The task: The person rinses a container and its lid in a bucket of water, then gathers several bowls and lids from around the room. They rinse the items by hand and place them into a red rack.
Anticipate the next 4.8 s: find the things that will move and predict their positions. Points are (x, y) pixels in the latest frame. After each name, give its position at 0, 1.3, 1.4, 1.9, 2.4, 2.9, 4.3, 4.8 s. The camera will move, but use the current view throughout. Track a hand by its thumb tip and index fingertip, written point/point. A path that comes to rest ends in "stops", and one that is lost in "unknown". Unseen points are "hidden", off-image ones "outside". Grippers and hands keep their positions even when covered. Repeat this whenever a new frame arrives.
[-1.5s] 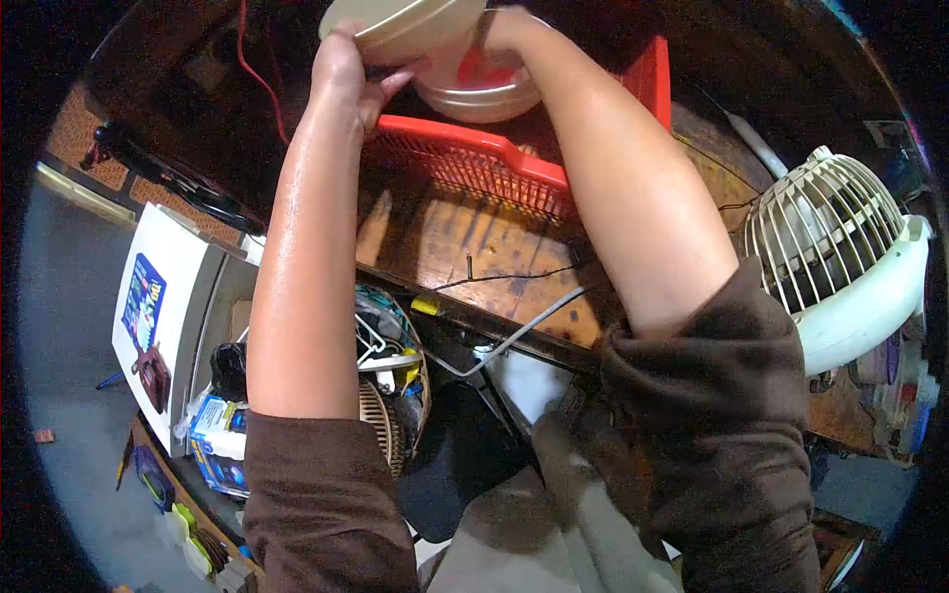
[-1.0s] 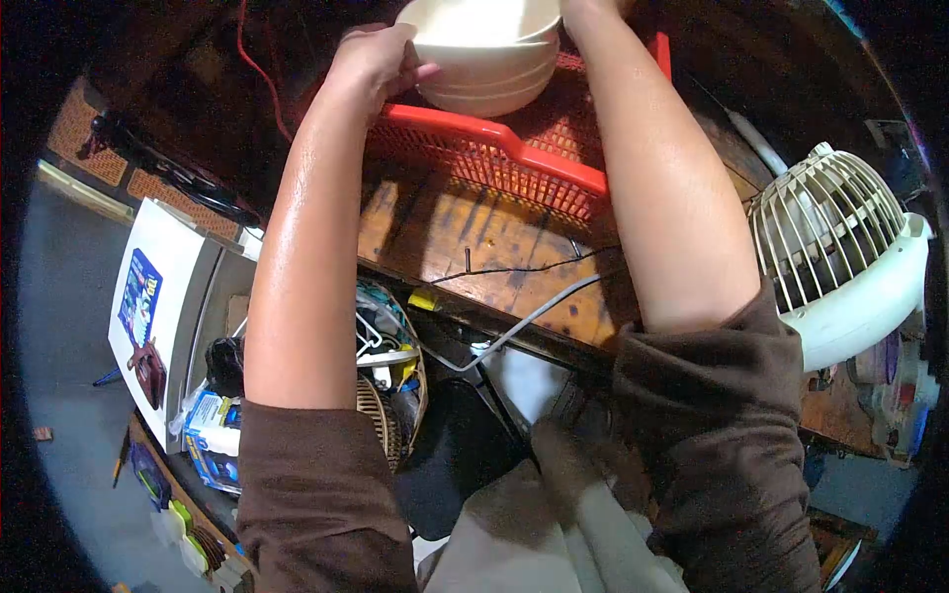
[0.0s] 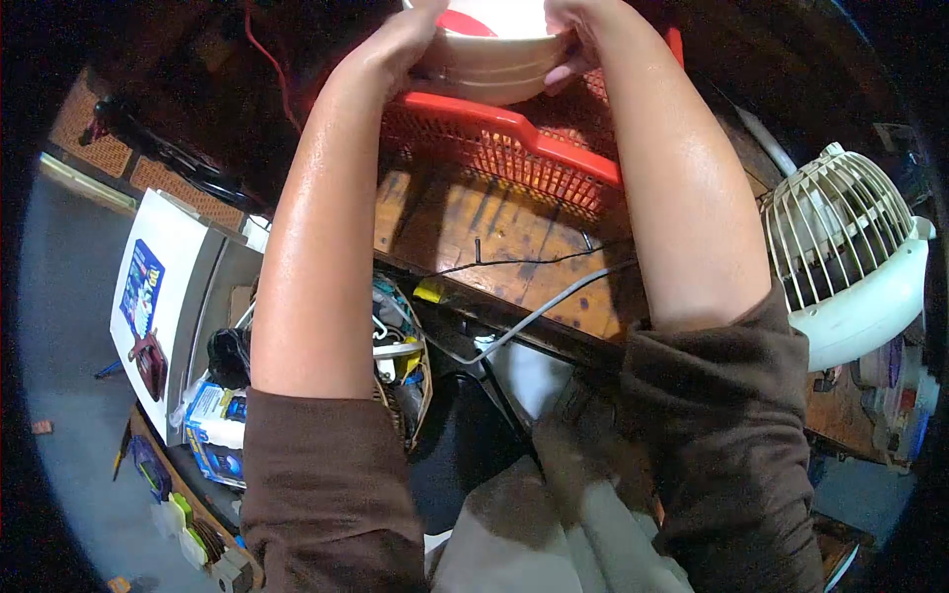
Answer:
left hand: outside/(450, 26) (437, 450)/(367, 403) (518, 472)/(465, 424) outside/(695, 586) outside outside outside outside
right hand: outside (572, 443)/(604, 392) (605, 465)/(634, 421) outside outside outside outside outside

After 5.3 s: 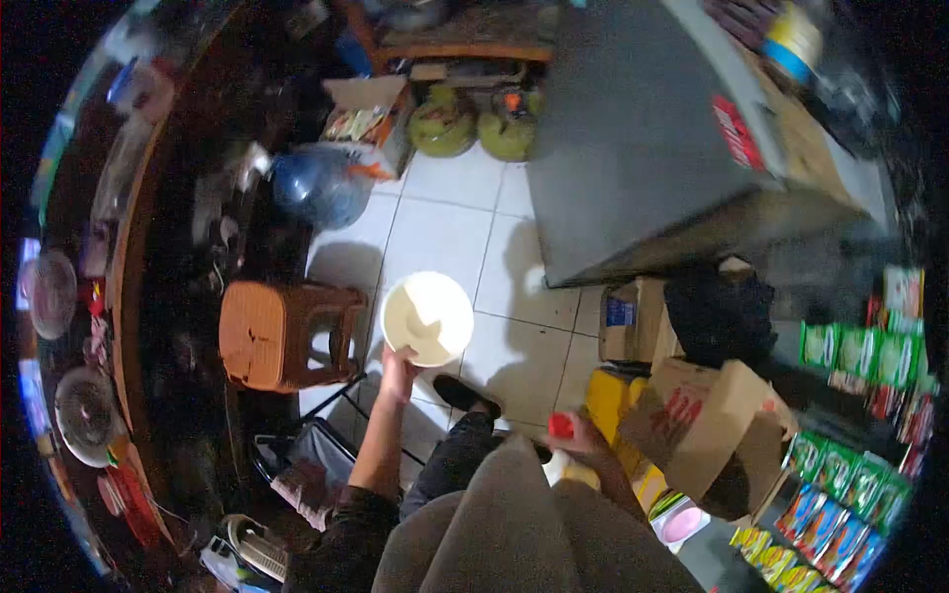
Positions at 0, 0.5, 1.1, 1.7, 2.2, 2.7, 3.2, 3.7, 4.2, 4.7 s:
cream plastic bowl: (427, 319) (204, 317) (154, 418) (129, 530) hidden hidden hidden hidden hidden hidden
red round lid: (560, 425) (364, 246) (204, 266) (149, 490) (113, 501) (118, 498) (124, 496) hidden hidden hidden
left hand: (411, 348)/(407, 323) (213, 344)/(220, 340) (166, 431)/(179, 429) (129, 541)/(132, 536) (112, 529)/(115, 524) unknown
right hand: (544, 439)/(558, 417) (349, 270)/(364, 221) (208, 283)/(195, 266) (153, 492)/(139, 488) (110, 502)/(103, 495) unknown

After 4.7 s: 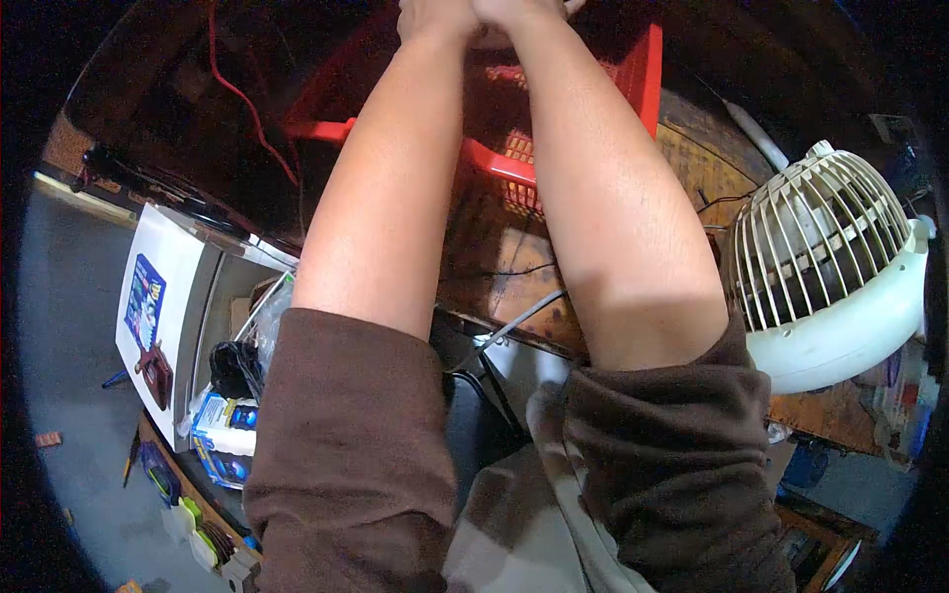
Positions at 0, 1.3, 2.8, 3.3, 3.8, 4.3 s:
left hand: outside (600, 541)/(564, 499) outside outside outside outside
right hand: outside (684, 547)/(711, 531) outside outside outside outside

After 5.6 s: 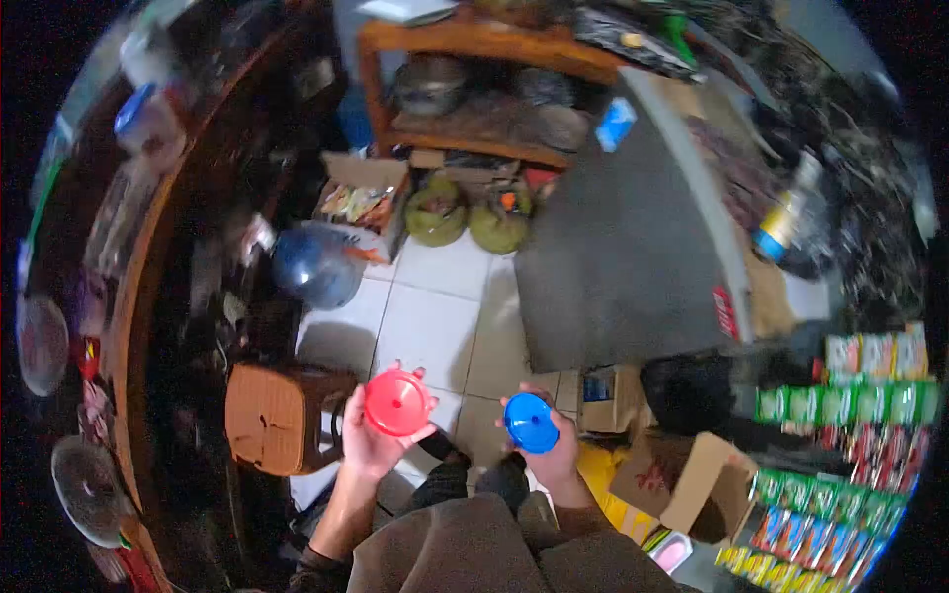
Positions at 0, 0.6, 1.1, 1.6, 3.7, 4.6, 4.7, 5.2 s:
red round lid: (397, 403) (219, 424) (180, 503) (179, 586) hidden hidden hidden hidden
blue round lid: (531, 423) (266, 369) (176, 403) (160, 559) hidden hidden hidden hidden
left hand: (360, 387)/(400, 367) (195, 434)/(206, 406) (170, 524)/(168, 497) (169, 584)/(172, 591) unknown
right hand: (553, 412)/(522, 388) (264, 349)/(271, 354) (182, 400)/(183, 390) (176, 562)/(158, 560) unknown

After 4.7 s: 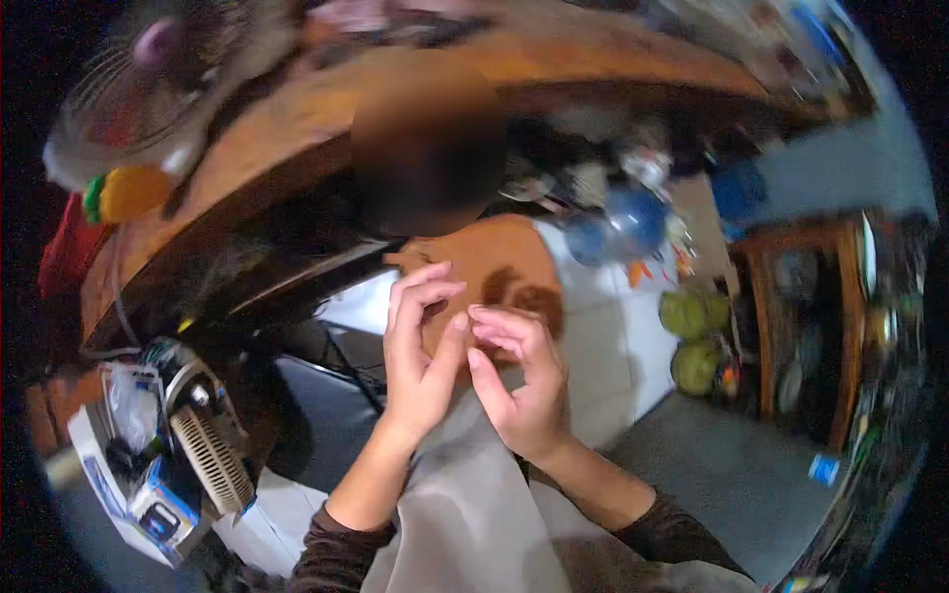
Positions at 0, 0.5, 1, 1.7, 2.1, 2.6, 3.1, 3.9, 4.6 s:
yellow round lid: hidden hidden outside outside outside outside outside (622, 532) (560, 481)
blue round lid: hidden hidden hidden hidden hidden outside outside (638, 568) (694, 455)
left hand: (458, 318)/(450, 289) (722, 588)/(731, 582) outside outside outside outside outside (635, 534)/(639, 528) (575, 498)/(586, 470)
right hand: (477, 355)/(486, 314) outside outside outside outside outside outside (633, 577)/(641, 570) (698, 470)/(703, 454)

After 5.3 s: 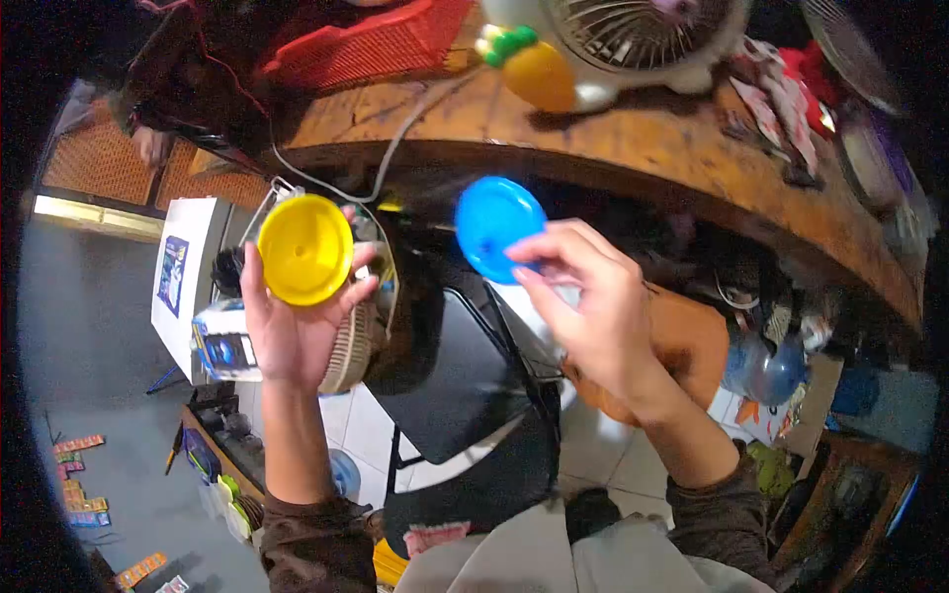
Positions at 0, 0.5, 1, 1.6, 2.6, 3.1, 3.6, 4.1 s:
yellow round lid: (305, 249) outside outside hidden (275, 16) hidden hidden hidden
blue round lid: (501, 230) (388, 28) outside hidden hidden hidden hidden hidden
maroon wallet: hidden (156, 237) (156, 237) (156, 237) (166, 289) stops
left hand: (247, 244)/(318, 203) outside outside outside (171, 292)/(153, 297) (171, 296)/(159, 296) (175, 284)/(165, 278) (181, 290)/(173, 293)
right hand: (532, 276)/(530, 256) outside outside outside (351, 272)/(339, 268) (426, 309)/(410, 304) (417, 307)/(395, 296) (456, 316)/(436, 308)

